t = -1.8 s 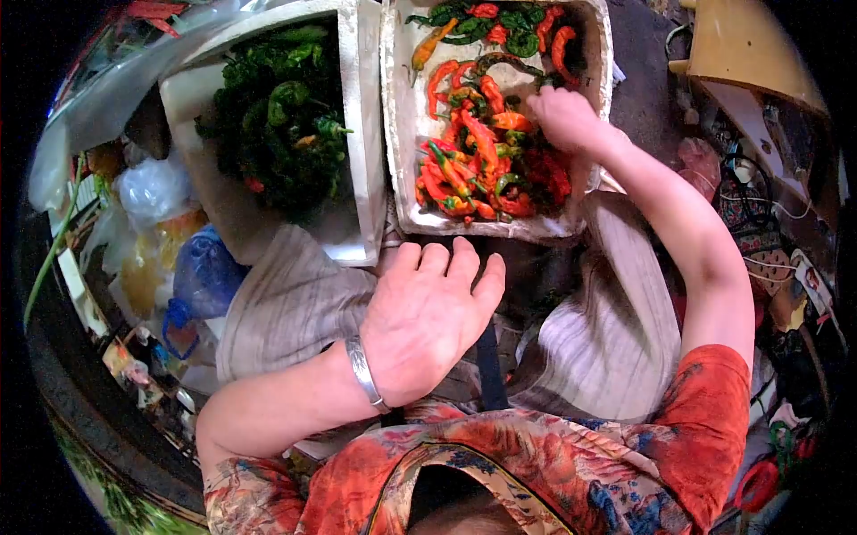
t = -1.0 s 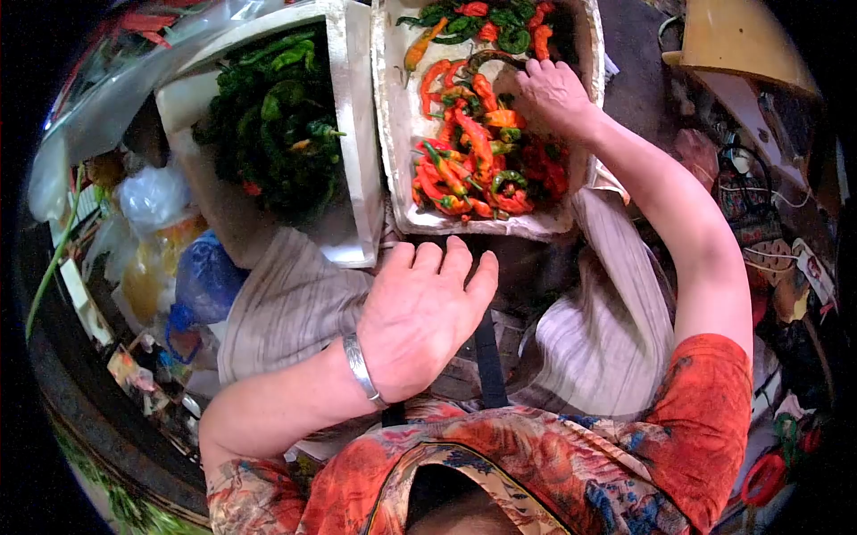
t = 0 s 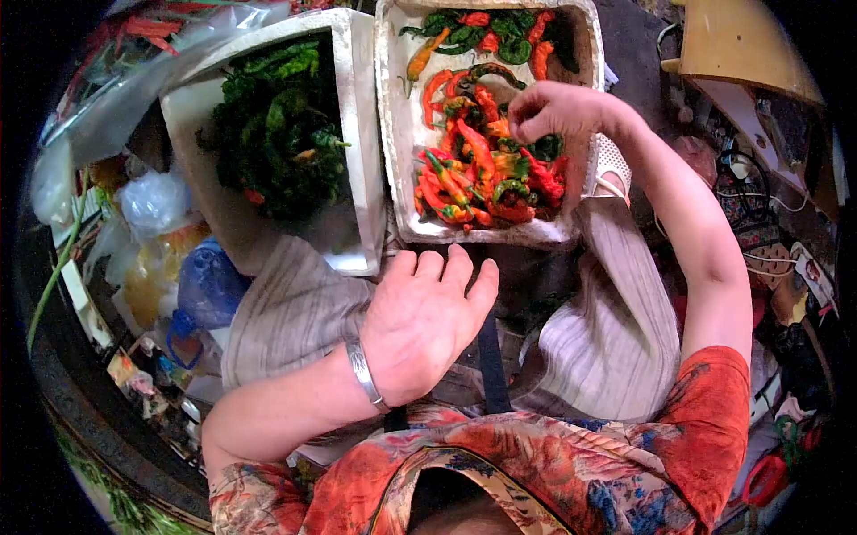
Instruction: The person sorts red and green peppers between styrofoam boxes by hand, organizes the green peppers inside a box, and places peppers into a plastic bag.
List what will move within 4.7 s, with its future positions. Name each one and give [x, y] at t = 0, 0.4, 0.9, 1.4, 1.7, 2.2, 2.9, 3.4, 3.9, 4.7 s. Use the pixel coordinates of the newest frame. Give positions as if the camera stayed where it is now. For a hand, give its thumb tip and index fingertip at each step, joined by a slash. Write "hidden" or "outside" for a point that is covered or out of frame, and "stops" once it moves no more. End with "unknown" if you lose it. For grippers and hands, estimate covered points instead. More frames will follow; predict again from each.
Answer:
bunch of dark green peppers: [522, 142] [474, 72] hidden hidden hidden hidden hidden hidden hidden hidden
bunch of wrinkled green peppers: [512, 35] [512, 35] [512, 35] [512, 35] [512, 35] [512, 35] [505, 55] [497, 57] [498, 58] [270, 127]
curved red pepper: [540, 59] hidden hidden hidden [508, 40] [535, 114] stops
left hand: [456, 311]/[485, 263] [454, 312]/[487, 263] [460, 309]/[476, 266] [452, 313]/[480, 256] [453, 305]/[480, 255] [452, 293]/[479, 244] [451, 292]/[481, 243] [454, 295]/[486, 248] [457, 298]/[488, 252] [459, 300]/[489, 245]
right hand: [524, 140]/[521, 135] [463, 41]/[443, 48] [497, 51]/[493, 19] [505, 91]/[490, 64] [527, 82]/[521, 67] [536, 86]/[523, 72] [522, 68]/[503, 32] [515, 83]/[481, 23] [513, 70]/[501, 38] [295, 149]/[288, 90]

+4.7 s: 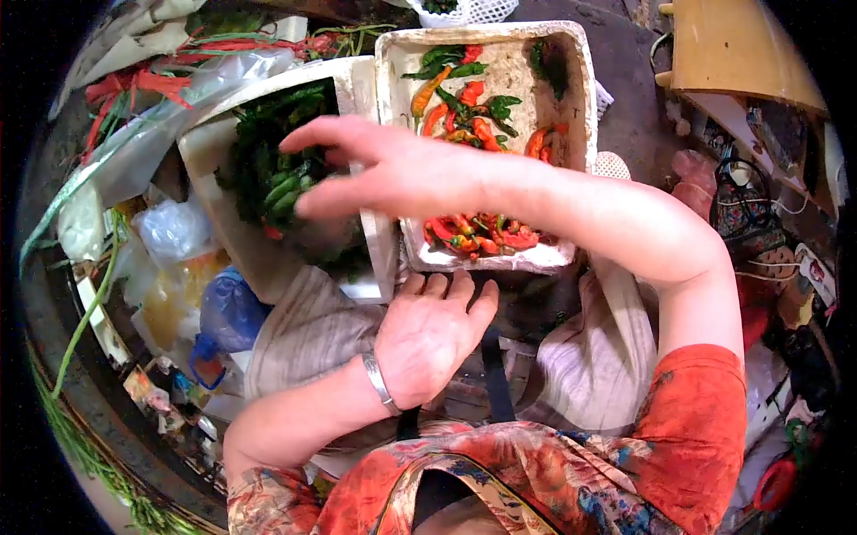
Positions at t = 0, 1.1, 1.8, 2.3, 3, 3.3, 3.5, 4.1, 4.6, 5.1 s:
bunch of long green peppers: [441, 60] [441, 60] [441, 60] [441, 60] [445, 74] [447, 76] [480, 77] [507, 78] [414, 93] hidden
long yellow-orange pepper: [424, 95] [424, 95] [429, 103] [432, 110] [443, 143] [447, 158] stops
small round red pepper: [471, 53] [471, 53] [471, 53] [471, 53] [471, 53] [495, 54] [473, 68] [416, 110] stops
left hand: [460, 329]/[486, 279] [450, 332]/[481, 285] [451, 333]/[478, 285] [450, 320]/[471, 273] [447, 325]/[474, 280] [442, 329]/[467, 280] [443, 335]/[468, 286] [449, 343]/[474, 300] [450, 344]/[474, 302] [441, 350]/[467, 305]
right hand: [309, 211]/[298, 149] [522, 116]/[493, 99] [383, 111]/[362, 89] [475, 118]/[477, 105] [442, 83]/[426, 62] [469, 75]/[448, 61] [487, 75]/[473, 50] [522, 84]/[487, 49] [413, 84]/[383, 55] [462, 94]/[457, 87]

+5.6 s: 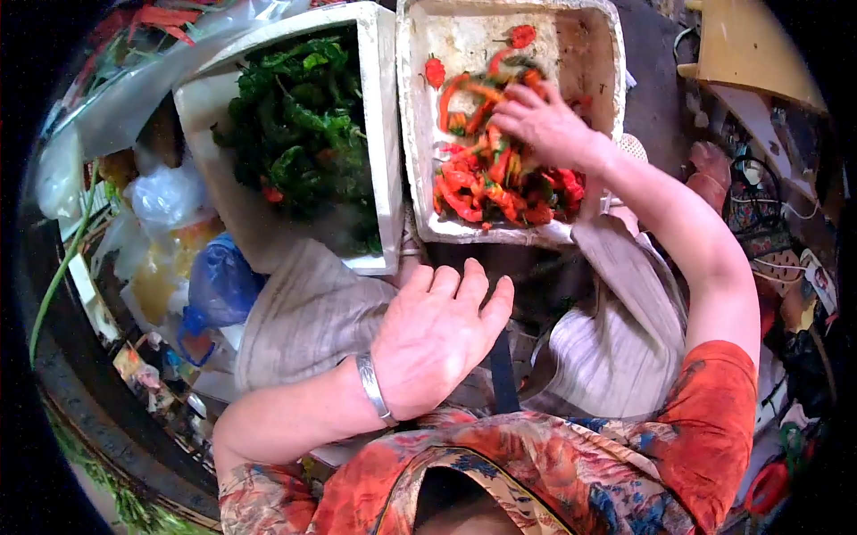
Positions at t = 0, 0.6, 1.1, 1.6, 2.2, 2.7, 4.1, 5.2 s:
left hand: [469, 333]/[498, 282] [462, 348]/[490, 300] [470, 345]/[502, 298] [470, 345]/[499, 298] [469, 345]/[502, 299] [471, 342]/[499, 297] [474, 340]/[505, 296] [468, 349]/[495, 303]
right hand: [532, 160]/[495, 119] [553, 163]/[548, 139] [493, 139]/[510, 132] [510, 158]/[511, 144] [511, 109]/[507, 100] [498, 157]/[478, 140] [554, 85]/[541, 34] [491, 159]/[492, 152]

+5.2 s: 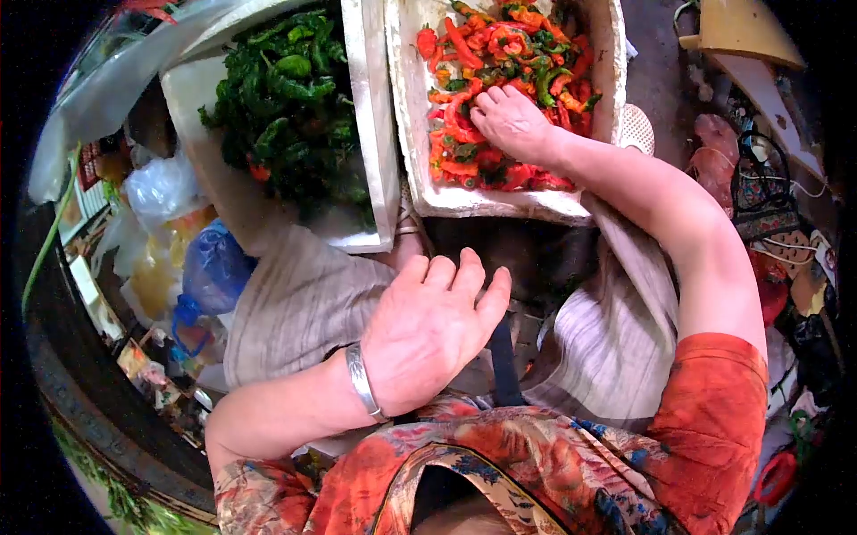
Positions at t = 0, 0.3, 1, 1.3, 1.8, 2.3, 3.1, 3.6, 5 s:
handful of small green peppers: hidden [469, 107] [490, 122] [480, 108] hidden hidden [497, 94] hidden hidden
right hand: [488, 129]/[489, 122] [485, 123]/[486, 107] [486, 145]/[490, 134] [471, 134]/[462, 125] [478, 149]/[477, 140] [483, 155]/[483, 146] [494, 121]/[469, 107] [353, 102]/[351, 64] [543, 45]/[552, 40]

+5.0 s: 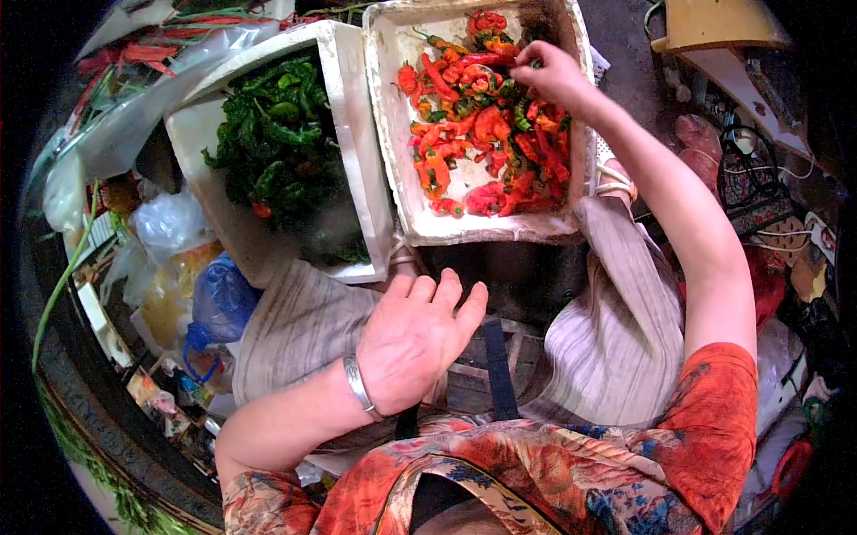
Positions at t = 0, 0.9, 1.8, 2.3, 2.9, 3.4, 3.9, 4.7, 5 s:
small olive-green pepper: hidden hidden hidden [526, 159] [518, 142] [511, 129] outside hidden hidden
left hand: [450, 329]/[476, 286] [450, 329]/[476, 287] [446, 332]/[473, 288] [446, 337]/[475, 290] [448, 334]/[476, 289] [443, 335]/[471, 288] [436, 350]/[466, 296] [448, 339]/[476, 289] [455, 331]/[481, 286]
right hand: [512, 72]/[522, 65] [487, 150]/[480, 142] [514, 121]/[495, 111] [502, 111]/[469, 94] [529, 173]/[530, 172] [517, 140]/[515, 129] outside [532, 164]/[531, 158] [521, 185]/[522, 181]

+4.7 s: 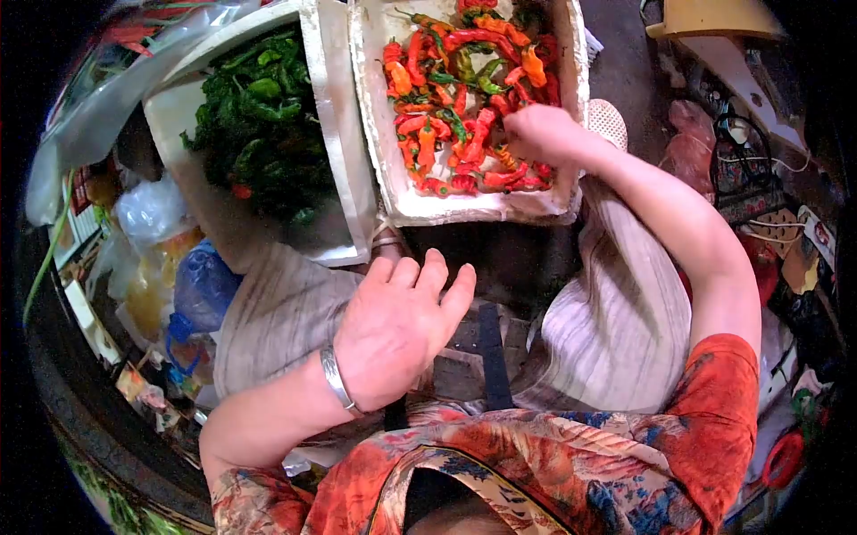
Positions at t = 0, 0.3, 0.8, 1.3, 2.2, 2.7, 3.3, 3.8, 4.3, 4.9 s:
right hand: [521, 142]/[520, 136] [509, 164]/[510, 160] [513, 106]/[507, 97] [503, 138]/[512, 130] [494, 187]/[483, 165] [474, 92]/[476, 87] [526, 76]/[507, 57] [475, 194]/[459, 185] [493, 116]/[486, 109] [457, 60]/[458, 57]

